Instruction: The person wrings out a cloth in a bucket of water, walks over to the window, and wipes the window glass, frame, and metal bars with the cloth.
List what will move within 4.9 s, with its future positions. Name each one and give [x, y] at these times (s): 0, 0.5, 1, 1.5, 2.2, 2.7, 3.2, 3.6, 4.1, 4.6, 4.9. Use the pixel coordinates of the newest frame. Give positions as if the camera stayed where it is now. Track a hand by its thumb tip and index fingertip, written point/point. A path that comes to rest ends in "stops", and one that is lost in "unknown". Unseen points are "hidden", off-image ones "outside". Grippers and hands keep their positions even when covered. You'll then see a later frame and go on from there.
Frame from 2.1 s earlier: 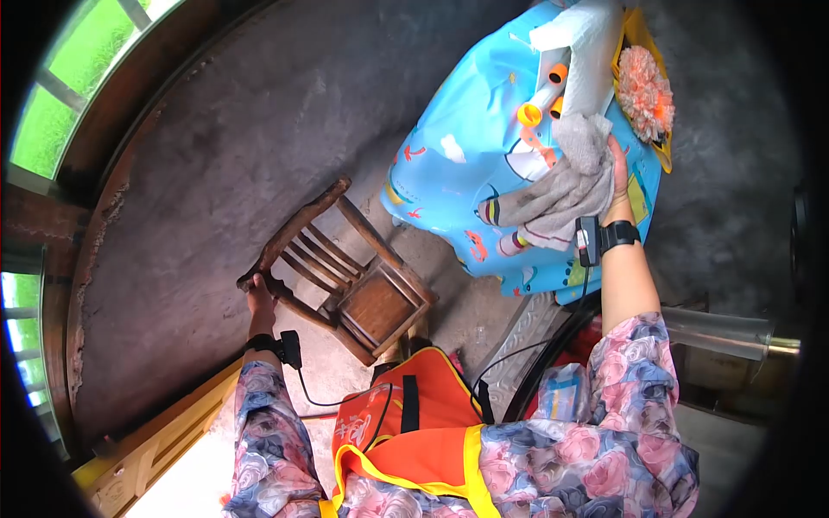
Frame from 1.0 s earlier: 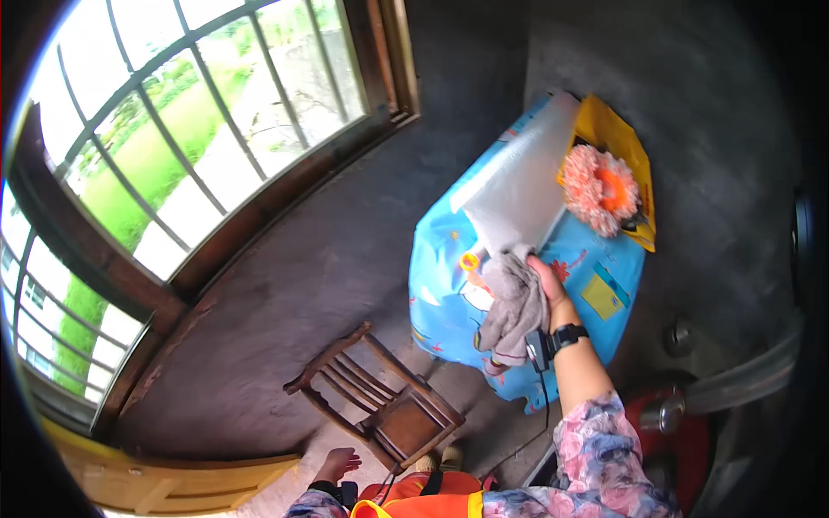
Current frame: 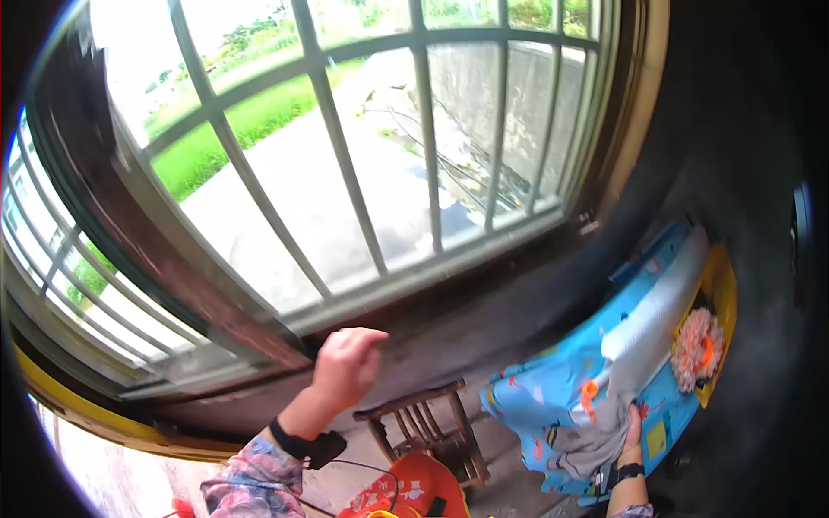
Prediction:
grey striped cloth: [596, 438] [587, 437] [590, 411] [763, 312] outside outside hidden hidden hidden hidden hidden
left hand: [373, 352]/[380, 342] [321, 314]/[324, 289] [238, 169]/[246, 133] [238, 185]/[239, 164] [183, 214]/[180, 198] [198, 205]/[195, 143] [274, 224]/[208, 147] [279, 224]/[216, 141] [274, 223]/[216, 154] [281, 220]/[229, 155] [281, 218]/[225, 150]
right hand: [633, 402]/[614, 398] [622, 391]/[601, 391] [640, 349]/[612, 348] unknown

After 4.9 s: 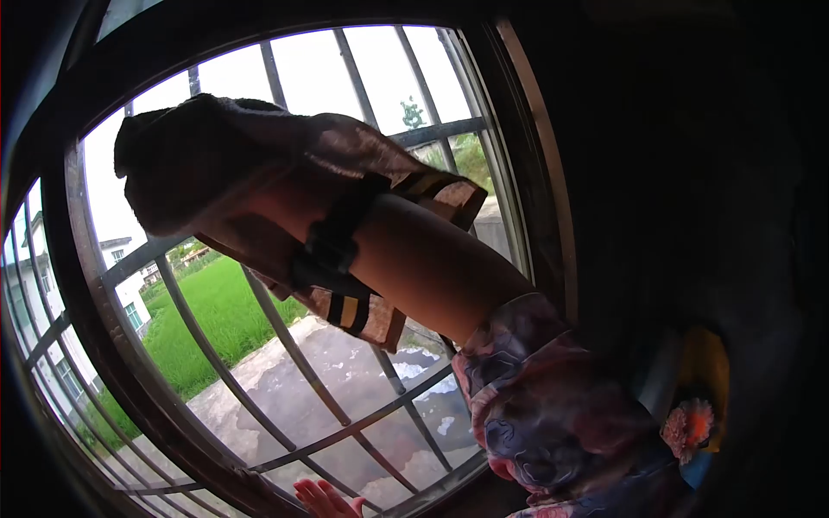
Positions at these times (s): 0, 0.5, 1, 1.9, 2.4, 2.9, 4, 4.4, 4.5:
grey striped cloth: [246, 168] [286, 156] [155, 253] [205, 386] [230, 377] [196, 386] [142, 253] [171, 228] [156, 203]
left hand: [356, 499]/[321, 482] [360, 500]/[327, 481] [365, 498]/[334, 480] [313, 514]/[311, 506] outside/[324, 507] unknown
right hand: [298, 67]/[300, 52] [240, 81]/[235, 63] [128, 282]/[117, 260] [157, 372]/[161, 364] [188, 370]/[178, 351] [165, 395]/[154, 380] [67, 175]/[72, 177] [98, 174]/[103, 164] [92, 193]/[96, 184]

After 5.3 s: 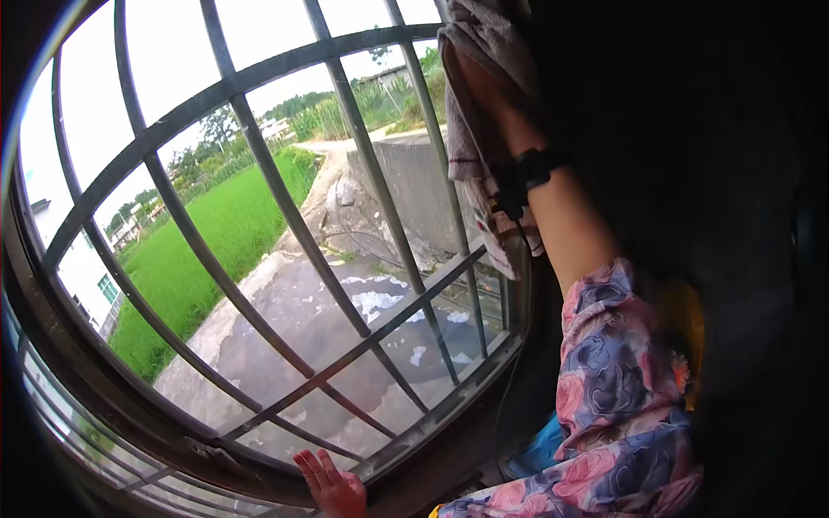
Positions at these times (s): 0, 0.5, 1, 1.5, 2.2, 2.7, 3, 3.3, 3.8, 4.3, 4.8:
grey striped cloth: [477, 110] [463, 389] [469, 452] [432, 457] [474, 227] [418, 416] [509, 392] [543, 385] [552, 384] [530, 114] outside
brown-framed sliding window pane: [285, 214] [285, 214] [285, 214] [285, 214] [285, 214] [308, 281] [312, 281] [310, 277] [271, 291] [224, 284] [302, 365]
left hand: [343, 475]/[322, 451] [341, 479]/[320, 451] [436, 459]/[450, 447] [387, 469]/[399, 448] [327, 506]/[325, 500] [385, 395]/[387, 361] [363, 393]/[362, 365] [321, 436]/[310, 406] [381, 371]/[366, 339] [342, 402]/[308, 380] [344, 398]/[304, 385]
right hand: [456, 35]/[456, 31] [452, 381]/[450, 370] [483, 401]/[440, 421] [471, 459]/[454, 439] [449, 263]/[481, 222] [420, 440]/[413, 423] [521, 377]/[528, 350] [566, 369]/[561, 346] [578, 359]/[568, 342] [527, 82]/[542, 39] outside

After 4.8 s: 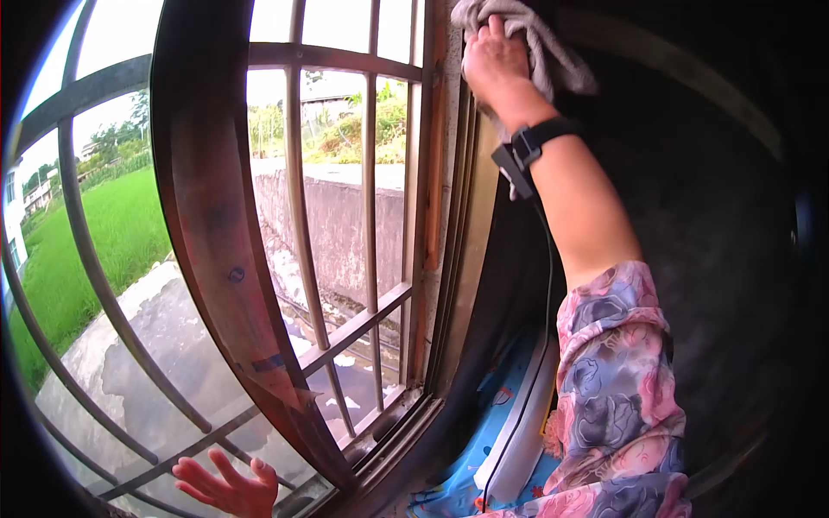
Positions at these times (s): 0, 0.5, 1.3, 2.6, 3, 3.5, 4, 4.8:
grey striped cloth: [525, 39] [526, 10] [485, 261] [472, 407] [461, 285] [432, 446] [472, 485] [488, 399]
left hand: [252, 461]/[209, 447] [260, 461]/[214, 447] [259, 461]/[209, 450] [248, 462]/[203, 449] [246, 463]/[202, 451] [248, 464]/[203, 451] [431, 509]/[426, 489] [478, 336]/[461, 324]
right hand: [473, 57]/[477, 46] [474, 3]/outside [454, 283]/[458, 273] [506, 365]/[504, 347] [428, 276]/[424, 256] [437, 436]/[434, 434] [497, 452]/[488, 445] [538, 436]/[523, 433]

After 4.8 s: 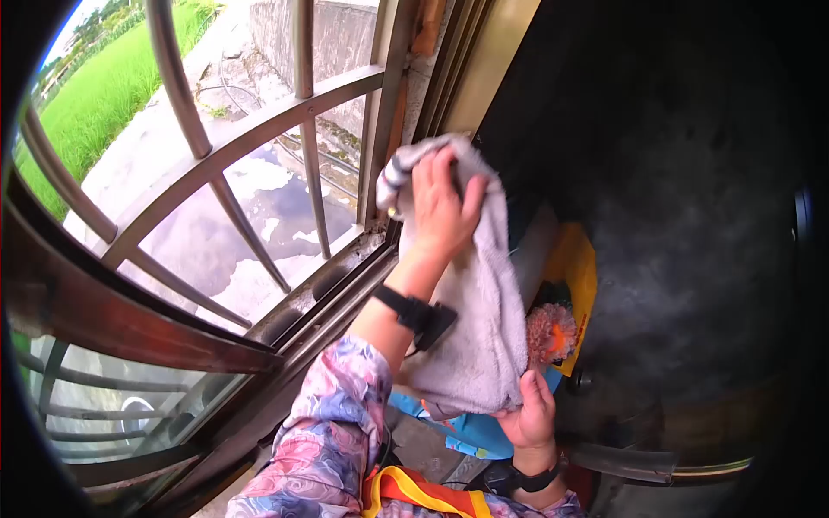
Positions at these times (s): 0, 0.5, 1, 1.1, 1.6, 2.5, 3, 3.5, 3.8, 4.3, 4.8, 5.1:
grey striped cloth: [473, 285] [428, 332] [416, 357] [412, 351] [422, 339] [425, 345] [436, 319] [411, 410] [502, 381] [669, 286] hidden hidden
left hand: [479, 175]/[455, 148] [423, 261]/[410, 244] [391, 282]/[389, 276] [389, 253]/[387, 240] [402, 245]/[395, 237] [398, 240]/[392, 240] [418, 188]/[415, 177] [339, 356]/[354, 343] [362, 389]/[381, 376] [116, 424]/[70, 384] [102, 273]/[84, 239] [121, 256]/[97, 221]
right hand: [531, 371]/[510, 356] [463, 388]/[453, 374] [450, 442]/[451, 412] [451, 444]/[451, 414] [447, 422]/[446, 396] [460, 431]/[458, 406] [476, 436]/[474, 406] [509, 413]/[517, 390] [560, 352]/[602, 323] [707, 292]/[676, 79] unknown

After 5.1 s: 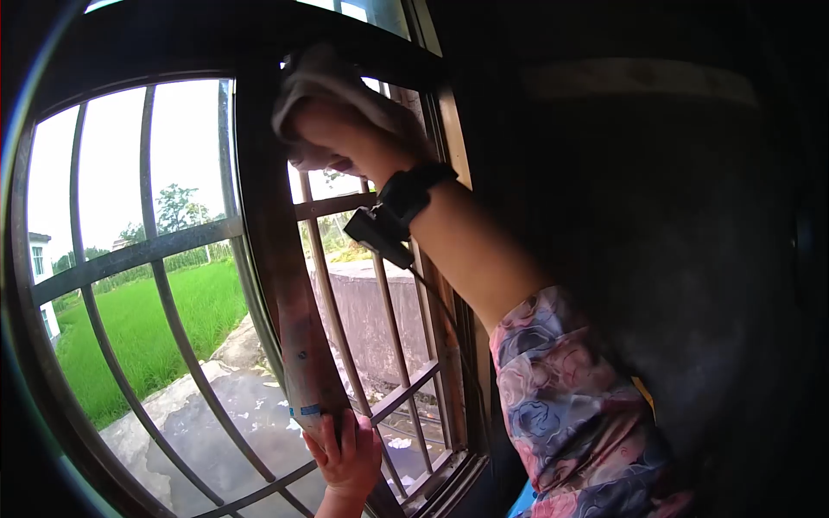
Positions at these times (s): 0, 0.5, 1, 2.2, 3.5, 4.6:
grey striped cloth: [330, 104] [418, 114] [425, 149] [325, 165] [402, 168] [511, 475]
brown-framed sliding window pane: [162, 317] [162, 317] [162, 317] [177, 347] [168, 353] [168, 353]
left hand: [368, 438]/[362, 426] [363, 442]/[359, 433] [364, 442]/[359, 434] [377, 451]/[379, 429] [357, 471]/[359, 443] [350, 468]/[358, 445]
right hand: [298, 75]/[307, 72] [409, 89]/[408, 91] [415, 107]/[411, 120] [317, 138]/[308, 114] [377, 132]/[380, 118] [483, 471]/[472, 471]

